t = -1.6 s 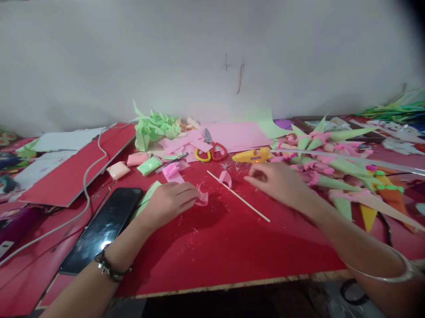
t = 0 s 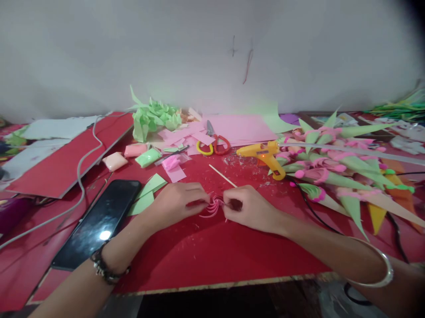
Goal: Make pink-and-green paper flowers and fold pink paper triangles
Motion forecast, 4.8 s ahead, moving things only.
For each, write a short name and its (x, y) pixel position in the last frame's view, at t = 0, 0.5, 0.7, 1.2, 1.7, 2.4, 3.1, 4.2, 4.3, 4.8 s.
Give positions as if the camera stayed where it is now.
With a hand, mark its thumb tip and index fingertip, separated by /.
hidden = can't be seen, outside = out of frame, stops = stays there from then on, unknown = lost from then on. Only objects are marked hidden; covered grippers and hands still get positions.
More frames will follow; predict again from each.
pink swirled paper flower: (211, 207) (211, 207) (212, 207) (213, 207) (213, 207) (213, 208) (215, 199) (215, 198) (215, 199) (214, 205)
left hand: (205, 204)/(206, 206) (205, 204)/(206, 206) (205, 203)/(206, 205) (204, 204)/(206, 206) (204, 204)/(204, 207) (206, 202)/(205, 206) (205, 201)/(207, 196) (207, 208)/(206, 204) stops
right hand: (228, 209)/(235, 213) (228, 210)/(236, 214) (228, 210)/(236, 215) (227, 212)/(237, 216) (227, 212)/(238, 215) (226, 212)/(237, 215) (228, 205)/(238, 208) (225, 205)/(231, 211) (224, 206)/(232, 213) (222, 205)/(224, 204)

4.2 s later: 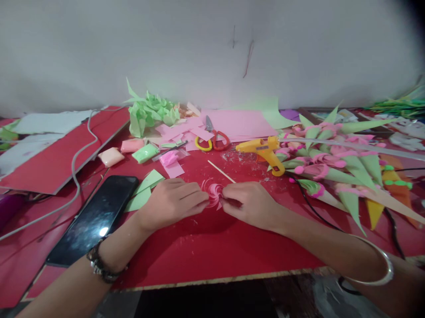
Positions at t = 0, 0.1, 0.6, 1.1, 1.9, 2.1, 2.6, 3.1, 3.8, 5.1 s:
pink swirled paper flower: (213, 194) (213, 195) (212, 201) (212, 202) (213, 203) (213, 203) (213, 203) (213, 203) (212, 204) (214, 208)
right hand: (223, 201)/(230, 207) (223, 202)/(231, 209) (220, 201)/(222, 200) (220, 200)/(220, 198) (220, 199)/(216, 202) (219, 198)/(217, 202) (219, 199)/(216, 204) (219, 200)/(217, 206) (220, 204)/(213, 201) (220, 203)/(221, 207)

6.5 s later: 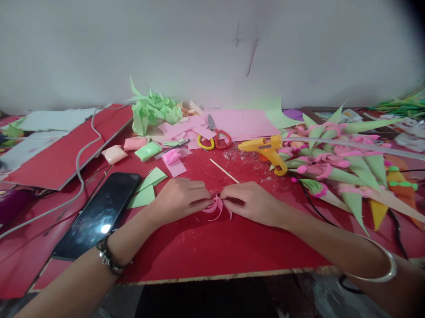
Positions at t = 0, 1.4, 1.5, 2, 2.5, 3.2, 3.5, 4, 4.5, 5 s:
yellow hot glue gun: (266, 146) (266, 146) (266, 146) (266, 146) (266, 146) (265, 145) (264, 146) (278, 135) (250, 158) (248, 160)
pink swirled paper flower: (216, 206) (211, 191) stops
light green paper cone: (152, 178) (152, 178) (152, 178) (151, 172) (164, 170) (188, 168) (195, 166) (195, 166) (205, 168) (208, 171)
left hand: (211, 201)/(205, 202) (161, 182)/(154, 174) (159, 180)/(154, 174) (158, 176)/(159, 161) unknown
right hand: (223, 202)/(222, 205) (232, 182)/(235, 186) (234, 180)/(237, 185) (240, 173)/(244, 180) (240, 175)/(242, 182) (266, 164)/(284, 171) (266, 161)/(274, 160) (262, 153)/(272, 157) (245, 178)/(247, 171) (248, 180)/(247, 177)

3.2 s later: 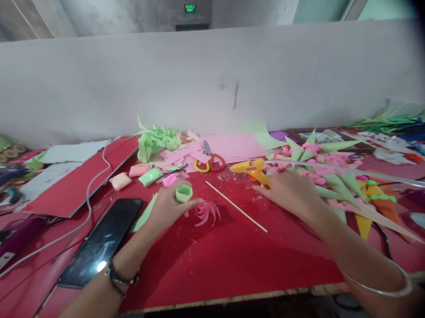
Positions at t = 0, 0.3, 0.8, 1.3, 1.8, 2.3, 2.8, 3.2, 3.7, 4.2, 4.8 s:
yellow hot glue gun: (251, 168) (252, 168) (258, 160) (237, 181) (236, 183) (238, 181) (242, 179) (241, 181) stops
light green paper cone: (183, 193) (188, 193) (189, 193) (196, 194) (198, 197) (195, 194) stops
left hand: (199, 199)/(189, 194) (200, 198)/(190, 200) (192, 196)/(187, 201) (195, 196)/(196, 194) (194, 195)/(196, 193) (189, 194)/(192, 191) (191, 194)/(192, 192) (193, 196)/(192, 194) (189, 197)/(189, 189) (190, 198)/(189, 189) (193, 198)/(191, 190)
right hand: (255, 185)/(272, 191) (256, 181)/(264, 180) (248, 176)/(258, 178) (234, 199)/(237, 192) (238, 201)/(238, 197) (243, 197)/(249, 200) (246, 192)/(249, 195) (239, 193)/(240, 184) (249, 193)/(243, 192) (239, 193)/(240, 188) (248, 193)/(249, 196)

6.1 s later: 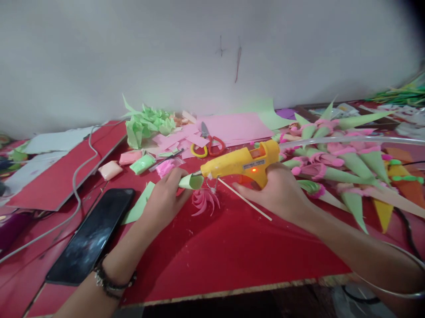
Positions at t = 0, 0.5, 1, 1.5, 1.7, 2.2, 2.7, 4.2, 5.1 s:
yellow hot glue gun: (244, 163) (239, 163) (236, 166) (237, 167) (240, 166) (249, 154) (251, 152) stops
light green paper cone: (190, 182) (190, 182) (186, 182) (183, 181) (183, 180) (178, 174) (180, 176) (171, 188) (171, 188)
left hand: (189, 185)/(187, 183) (186, 183)/(188, 178) (183, 182)/(184, 178) (179, 182)/(180, 177) (179, 182)/(180, 177) (177, 179)/(177, 171) (170, 187)/(174, 180) (193, 187)/(195, 185) (203, 201)/(202, 191)
right hand: (237, 183)/(237, 171) (239, 188)/(241, 185) (245, 189)/(239, 188) (248, 187)/(242, 185) (250, 184)/(245, 184) (246, 168)/(247, 158) (254, 165)/(257, 161) (260, 162)/(261, 164) (244, 179)/(261, 187)

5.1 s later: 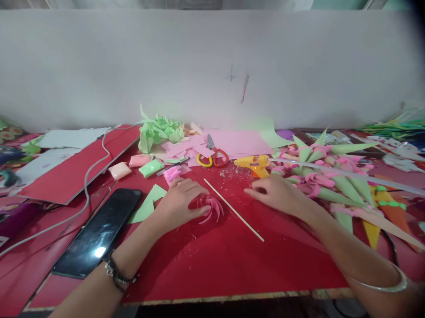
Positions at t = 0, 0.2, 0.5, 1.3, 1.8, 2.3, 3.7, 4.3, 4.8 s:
pink swirled paper flower: (212, 208) (217, 208) (219, 212) (225, 207) (227, 207) (226, 211) (216, 221) (216, 222) (217, 226)
left hand: (209, 207)/(207, 198) (215, 210)/(216, 202) (216, 209)/(221, 200) (220, 217)/(218, 212) (220, 217)/(220, 212) (219, 214)/(221, 212) (231, 233)/(232, 193) (226, 227)/(229, 189) (223, 242)/(233, 190)
right hand: (247, 190)/(262, 199) (229, 204)/(228, 199) (226, 209)/(222, 203) (232, 210)/(229, 212) (232, 213)/(229, 216) (230, 215)/(227, 217) (225, 233)/(214, 210) (222, 237)/(210, 212) (225, 244)/(206, 238)

